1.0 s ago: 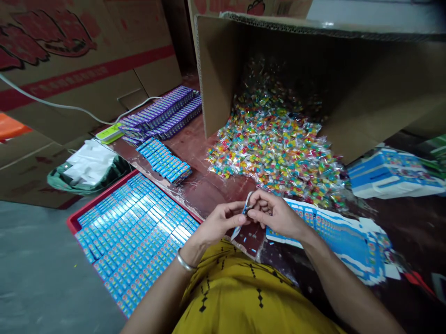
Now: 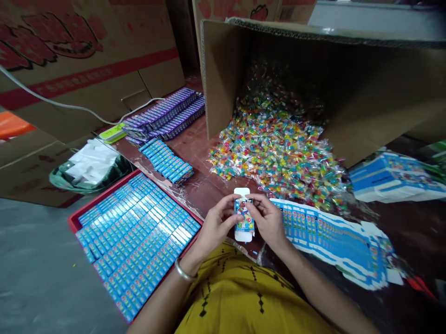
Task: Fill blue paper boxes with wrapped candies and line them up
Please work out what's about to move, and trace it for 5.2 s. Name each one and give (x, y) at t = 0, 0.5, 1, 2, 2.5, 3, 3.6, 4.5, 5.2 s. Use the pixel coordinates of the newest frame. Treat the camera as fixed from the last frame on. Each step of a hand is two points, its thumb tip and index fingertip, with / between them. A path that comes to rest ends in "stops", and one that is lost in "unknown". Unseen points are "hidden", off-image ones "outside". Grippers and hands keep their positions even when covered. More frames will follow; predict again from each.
small blue paper box: (243, 216) (243, 219) (241, 219) (224, 202) (240, 204) (237, 207) (240, 216) (234, 212) (188, 176)
left hand: (245, 216)/(242, 197) (243, 218)/(233, 203) (242, 220)/(234, 204) (227, 207)/(221, 195) (244, 217)/(241, 208) (240, 211)/(230, 189) (242, 214)/(232, 201) (235, 209)/(229, 195) (189, 178)/(182, 171)
right hand: (248, 205)/(246, 198) (247, 201)/(252, 198) (243, 201)/(248, 203) (266, 180)/(266, 183) (257, 182)/(258, 185) (248, 198)/(244, 188) (239, 201)/(246, 199) (237, 229)/(233, 194) (265, 209)/(272, 185)

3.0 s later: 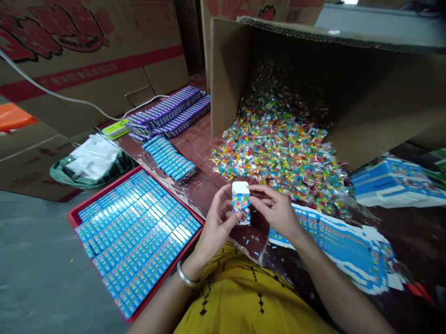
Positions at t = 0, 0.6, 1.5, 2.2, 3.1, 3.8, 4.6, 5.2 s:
small blue paper box: (241, 207) (244, 216) (238, 212) (192, 174) stops
small blue paper box: hidden hidden hidden (276, 222) (279, 220) (274, 210) (257, 223) (249, 210)
left hand: (244, 211)/(234, 188) (246, 214)/(236, 201) (238, 209)/(232, 194) (191, 177)/(184, 169) (275, 239)/(267, 214) (278, 230)/(265, 200) (257, 239)/(267, 223) (252, 212)/(255, 207)
right hand: (252, 198)/(248, 188) (243, 201)/(250, 200) (240, 230)/(237, 194) (268, 210)/(275, 186) (279, 203)/(277, 200) (276, 194)/(281, 198) (269, 233)/(261, 227) (256, 210)/(256, 211)

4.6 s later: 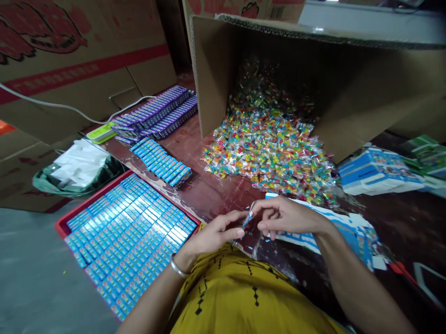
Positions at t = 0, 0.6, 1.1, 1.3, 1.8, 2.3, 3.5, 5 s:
small blue paper box: (248, 219) (240, 207) (241, 209) (241, 216) (236, 221) (236, 219) (222, 202) (233, 204)
left hand: (248, 234)/(257, 218) (243, 209)/(246, 204) (239, 214)/(234, 191) (238, 215)/(239, 201) (233, 213)/(227, 203) (233, 215)/(232, 201) (217, 207)/(215, 202) (235, 213)/(228, 190)
right hand: (259, 227)/(252, 222) (246, 206)/(247, 207) (243, 202)/(244, 190) (244, 202)/(243, 201) (237, 204)/(241, 204) (236, 200)/(240, 203) (241, 168)/(239, 164) (237, 198)/(235, 190)

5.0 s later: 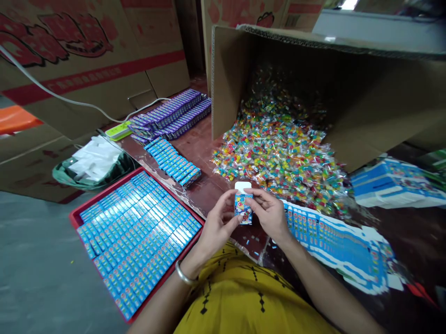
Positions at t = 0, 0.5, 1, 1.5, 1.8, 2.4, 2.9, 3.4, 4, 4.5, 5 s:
small blue paper box: (243, 207) (242, 215) (245, 217) (239, 214) (226, 201) (198, 178) stops
small blue paper box: hidden hidden hidden hidden (282, 219) (282, 219) (288, 219) (274, 205) (253, 206) (255, 207) (255, 219)
left hand: (245, 216)/(238, 192) (243, 214)/(232, 200) (244, 220)/(239, 199) (239, 213)/(233, 197) (226, 203)/(222, 201) (207, 183)/(199, 173) (275, 236)/(269, 212) (276, 221)/(270, 197) (253, 210)/(256, 208) (249, 210)/(240, 190) (251, 217)/(249, 204)
right hand: (247, 201)/(244, 193) (243, 203)/(246, 199) (245, 200)/(248, 202) (239, 231)/(238, 196) (235, 228)/(241, 187) (290, 206)/(285, 197) (283, 200)/(284, 200) (277, 201)/(268, 194) (263, 209)/(263, 195) (255, 202)/(255, 188) (255, 203)/(255, 208)

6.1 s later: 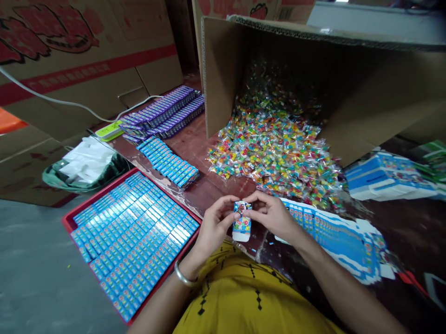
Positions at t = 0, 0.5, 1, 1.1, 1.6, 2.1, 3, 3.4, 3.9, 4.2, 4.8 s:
small blue paper box: (242, 220) (235, 205) (238, 202) (240, 201) (241, 202) (243, 214) (239, 216) (235, 209) (196, 180) stops
left hand: (243, 215)/(241, 202) (232, 207)/(222, 199) (240, 210)/(238, 203) (242, 211)/(240, 203) (241, 208)/(233, 188) (243, 213)/(235, 198) (240, 214)/(237, 200) (235, 209)/(231, 204) (196, 181)/(189, 173) (272, 232)/(257, 212) (278, 239)/(270, 216)
right hand: (243, 210)/(242, 206) (259, 181)/(252, 174) (266, 168)/(264, 169) (260, 173)/(258, 174) (248, 195)/(244, 183) (248, 199)/(249, 191) (241, 217)/(238, 201) (235, 226)/(237, 190) (266, 210)/(269, 186) (298, 200)/(293, 200) (284, 200)/(284, 199)

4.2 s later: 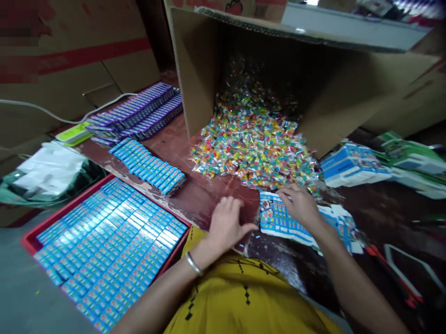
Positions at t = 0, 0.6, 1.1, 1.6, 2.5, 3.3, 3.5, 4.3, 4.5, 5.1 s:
small blue paper box: (268, 212) (269, 211) (274, 208) (244, 211) (238, 207) (231, 219) (234, 219) (236, 225) (226, 212) (223, 206)
left hand: (257, 226)/(242, 208) (265, 232)/(256, 211) (275, 231)/(263, 209) (249, 216)/(251, 197) (236, 208)/(232, 190) (232, 212)/(223, 200) (234, 214)/(226, 200) (232, 216)/(223, 211) (223, 213)/(216, 198) (220, 206)/(223, 205)
right hand: (281, 193)/(277, 193) (267, 194)/(268, 193) (272, 187)/(277, 191) (251, 211)/(245, 199) (241, 201)/(241, 188) (234, 201)/(239, 199) (235, 199)/(240, 201) (240, 202)/(238, 197) (252, 188)/(250, 183) (255, 178)/(252, 180)

